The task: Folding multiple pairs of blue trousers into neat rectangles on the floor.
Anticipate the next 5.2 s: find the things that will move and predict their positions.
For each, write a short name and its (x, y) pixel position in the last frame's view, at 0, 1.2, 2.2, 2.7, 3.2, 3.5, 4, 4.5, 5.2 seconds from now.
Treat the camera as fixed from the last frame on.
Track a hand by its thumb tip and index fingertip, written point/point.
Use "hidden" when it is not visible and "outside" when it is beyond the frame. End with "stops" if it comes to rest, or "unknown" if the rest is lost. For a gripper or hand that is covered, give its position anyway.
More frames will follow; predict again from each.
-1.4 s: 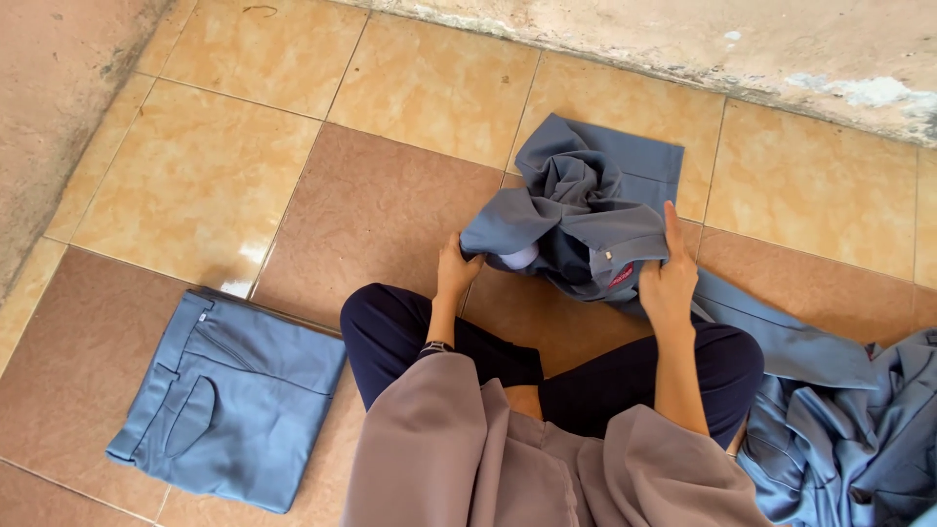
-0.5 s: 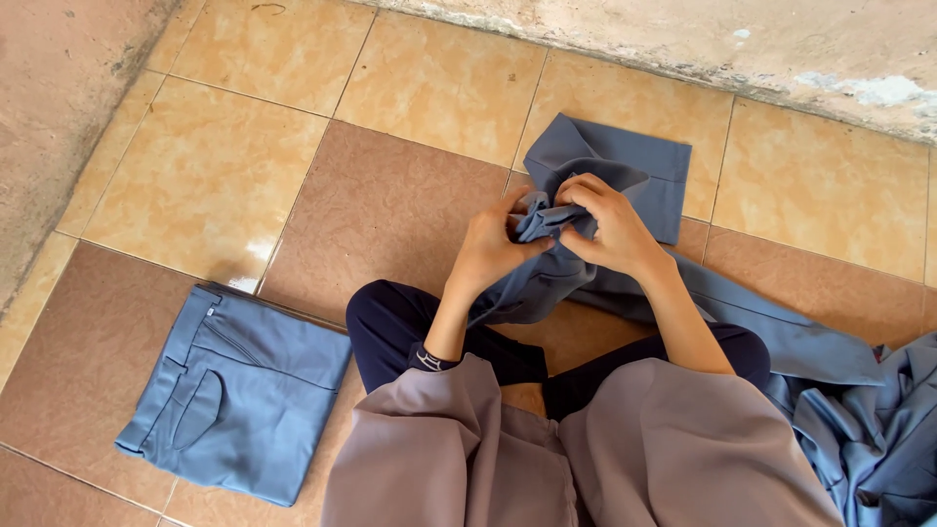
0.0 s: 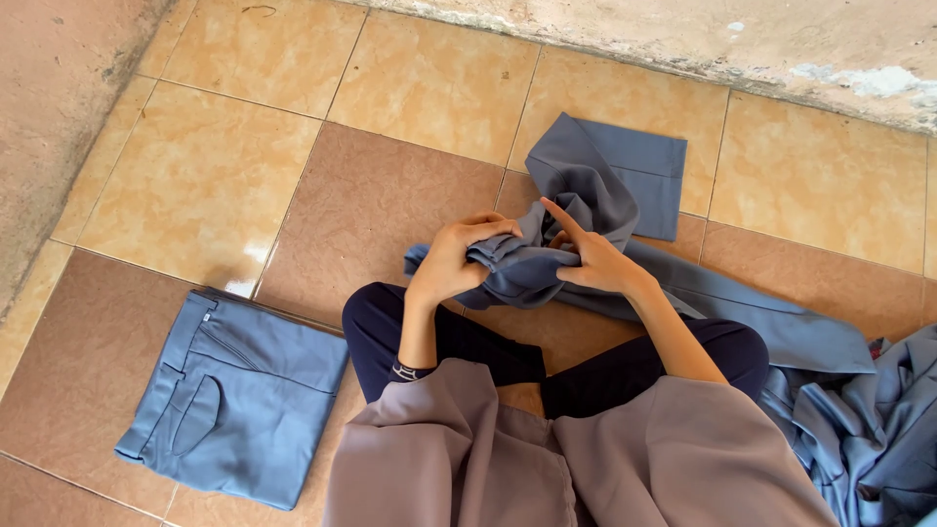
blue trousers: (564, 222) (683, 110) (601, 216) (582, 224) (577, 224) (566, 210) (571, 236) (568, 230) (593, 198)
left hand: (507, 258)/(521, 236) (458, 110)/(449, 109) (498, 251)/(520, 226) (459, 233)/(473, 205) (452, 222)/(457, 196) (460, 228)/(456, 221) (478, 179)/(484, 159) (461, 182)/(467, 162) (463, 176)/(456, 165)
right hand: (568, 272)/(544, 201) (813, 227)/(840, 199) (594, 303)/(603, 264) (577, 312)/(595, 273) (601, 295)/(605, 277) (701, 242)/(701, 221) (614, 295)/(617, 285) (590, 302)/(587, 288) (750, 252)/(751, 252)

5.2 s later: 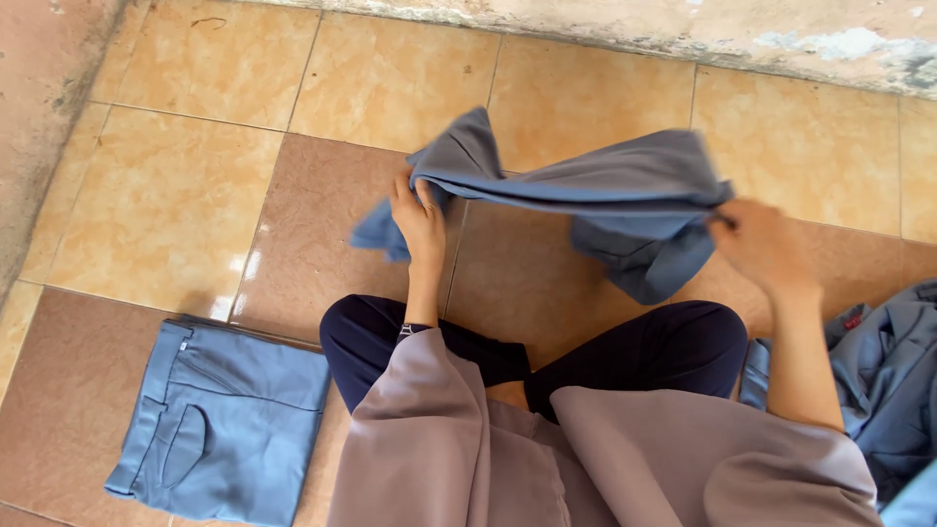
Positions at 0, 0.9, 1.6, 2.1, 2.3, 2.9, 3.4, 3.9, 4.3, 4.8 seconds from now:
blue trousers: (556, 187) (495, 203) (482, 229) (504, 133) (544, 85) (532, 192) (509, 196) (444, 206) (444, 204) (444, 213)
left hand: (423, 180)/(416, 169) (443, 163)/(421, 154) (431, 175)/(412, 161) (386, 135)/(391, 101) (331, 105)/(331, 71) (454, 251)/(450, 241) (462, 249)/(456, 238) (422, 253)/(412, 233) (535, 300)/(526, 253) (524, 292)/(517, 261)
right hand: (717, 225)/(719, 224) (729, 239)/(710, 222) (589, 272)/(588, 257) (832, 125)/(825, 126) (874, 134)/(896, 115) (650, 275)/(666, 260) (658, 282)/(681, 254) (636, 271)/(648, 254) (649, 260)/(657, 255) (656, 273)/(678, 272)

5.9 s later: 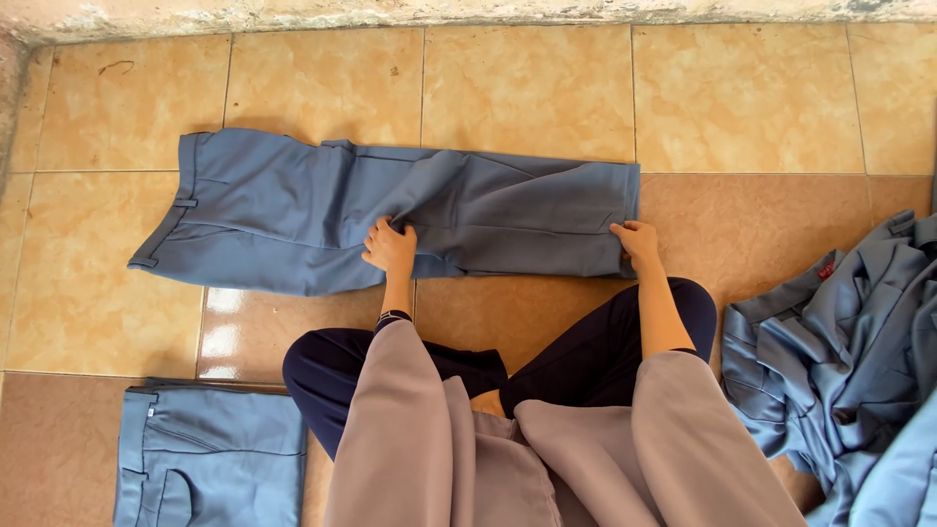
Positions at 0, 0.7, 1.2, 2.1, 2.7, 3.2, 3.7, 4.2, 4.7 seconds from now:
blue trousers: (395, 208) (401, 211) (440, 216) (426, 214) (411, 212) (396, 212) (451, 220) (428, 227) (421, 224)
left hand: (405, 228)/(391, 221) (429, 249)/(395, 225) (423, 240)/(399, 226) (529, 234)/(530, 234) (537, 242)/(526, 224) (473, 247)/(448, 226) (529, 261)/(510, 230) (434, 251)/(437, 229) (428, 267)/(432, 236)
right hand: (609, 226)/(620, 225) (627, 227)/(653, 231) (699, 201)/(720, 208) (575, 226)/(592, 201) (565, 237)/(573, 209) (563, 237)/(582, 224) (632, 225)/(647, 214) (563, 242)/(574, 218) (568, 236)/(598, 217)

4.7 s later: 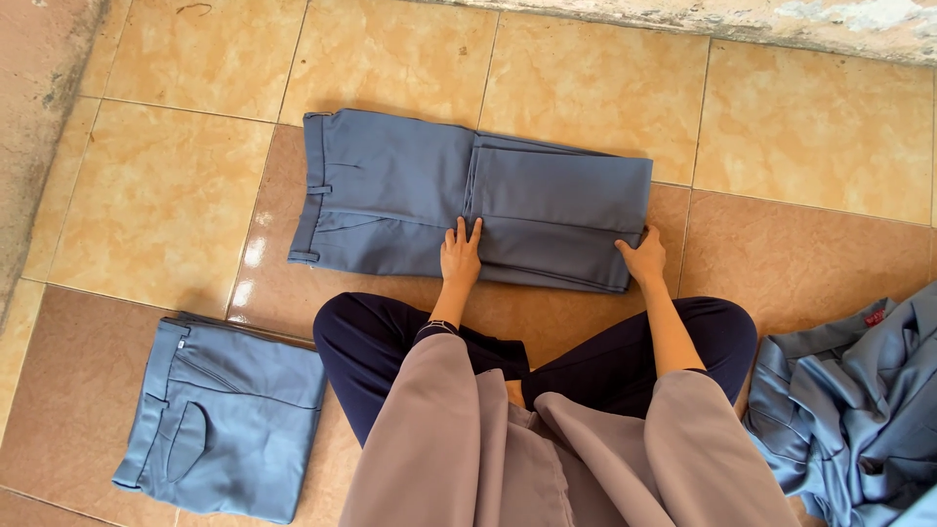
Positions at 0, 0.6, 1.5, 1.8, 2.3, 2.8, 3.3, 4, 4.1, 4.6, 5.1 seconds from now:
blue trousers: (468, 205) (553, 218) (523, 220) (512, 221) (562, 226) (548, 230) (545, 232) (569, 154) (560, 191) (549, 228) (552, 228)
left hand: (468, 249)/(478, 219) (558, 273)/(562, 246) (534, 223)/(533, 211) (477, 223)/(468, 211) (536, 239)/(523, 226) (468, 232)/(459, 220) (459, 240)/(449, 235) (466, 244)/(460, 233) (472, 243)/(462, 230) (531, 254)/(521, 223) (518, 251)/(493, 222)
right hand: (616, 241)/(650, 225) (709, 214)/(712, 203) (583, 247)/(592, 227) (591, 237)/(617, 229) (648, 233)/(668, 225) (622, 237)/(643, 234) (611, 232)/(622, 230) (568, 223)/(543, 198) (563, 258)/(543, 233) (536, 253)/(551, 220) (593, 238)/(619, 217)

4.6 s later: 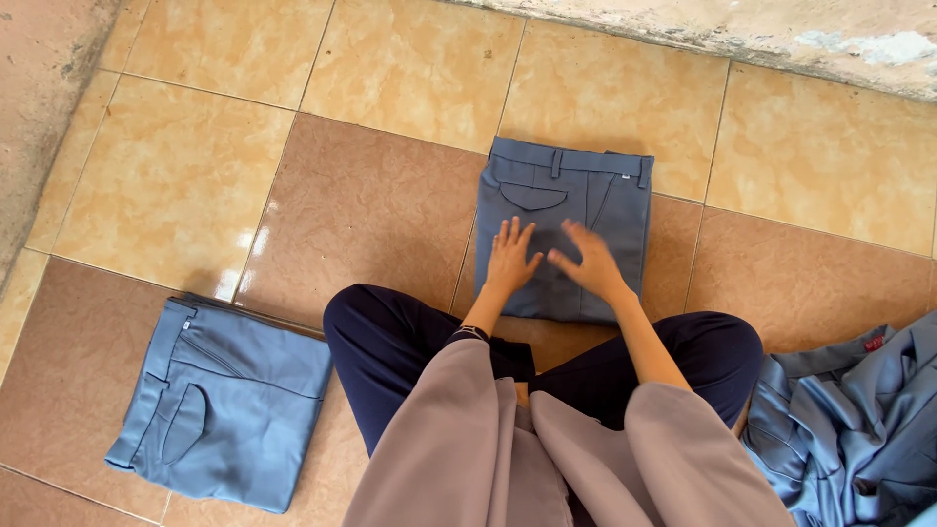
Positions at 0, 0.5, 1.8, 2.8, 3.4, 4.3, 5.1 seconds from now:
blue trousers: (564, 230) (563, 230) (503, 212) (245, 422) (199, 430) stops
left hand: (540, 255)/(532, 224) (527, 251)/(504, 220) (462, 220)/(461, 230) (266, 469)/(254, 496) (275, 411)/(242, 421) (266, 355)/(235, 353) (502, 209)/(489, 182)
right hand: (548, 253)/(564, 222) (602, 244)/(628, 225) (566, 195)/(572, 181) (320, 366)/(301, 338) (281, 412)/(267, 388) (275, 356)/(249, 331) (509, 218)/(519, 182)

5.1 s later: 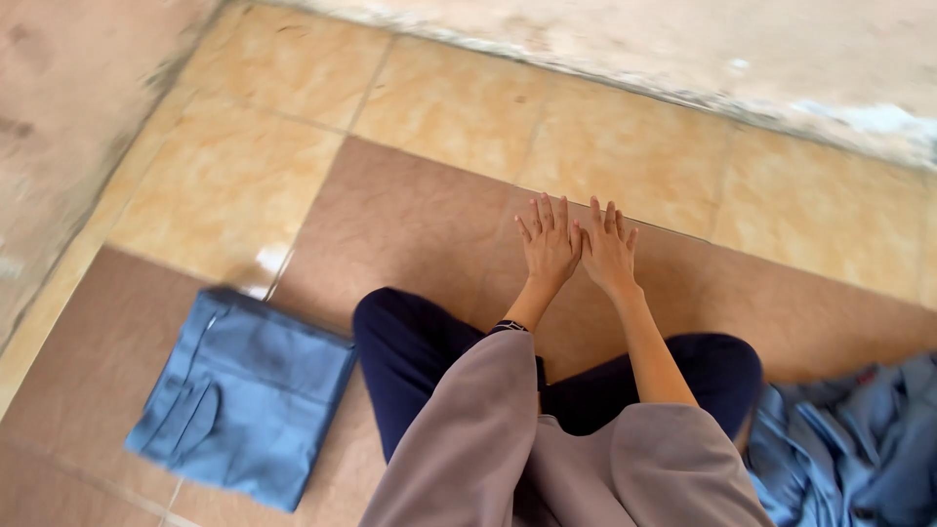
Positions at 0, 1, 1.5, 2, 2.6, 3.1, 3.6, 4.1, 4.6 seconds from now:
blue trousers: hidden outside outside outside outside outside (632, 222) (632, 229) (629, 236)
left hand: (576, 223)/(563, 198) (803, 434)/(822, 412) (922, 507)/(886, 465) (880, 427)/(878, 410) (917, 411)/(907, 421) (722, 251)/(735, 253) (571, 268)/(551, 257) (572, 284)/(555, 257) (561, 215)/(556, 220)
right hand: (582, 232)/(595, 199) (861, 489)/outside outside/(862, 526) outside outside (771, 266)/(777, 257) (572, 295)/(584, 289) (647, 258)/(652, 255) (563, 297)/(558, 269)

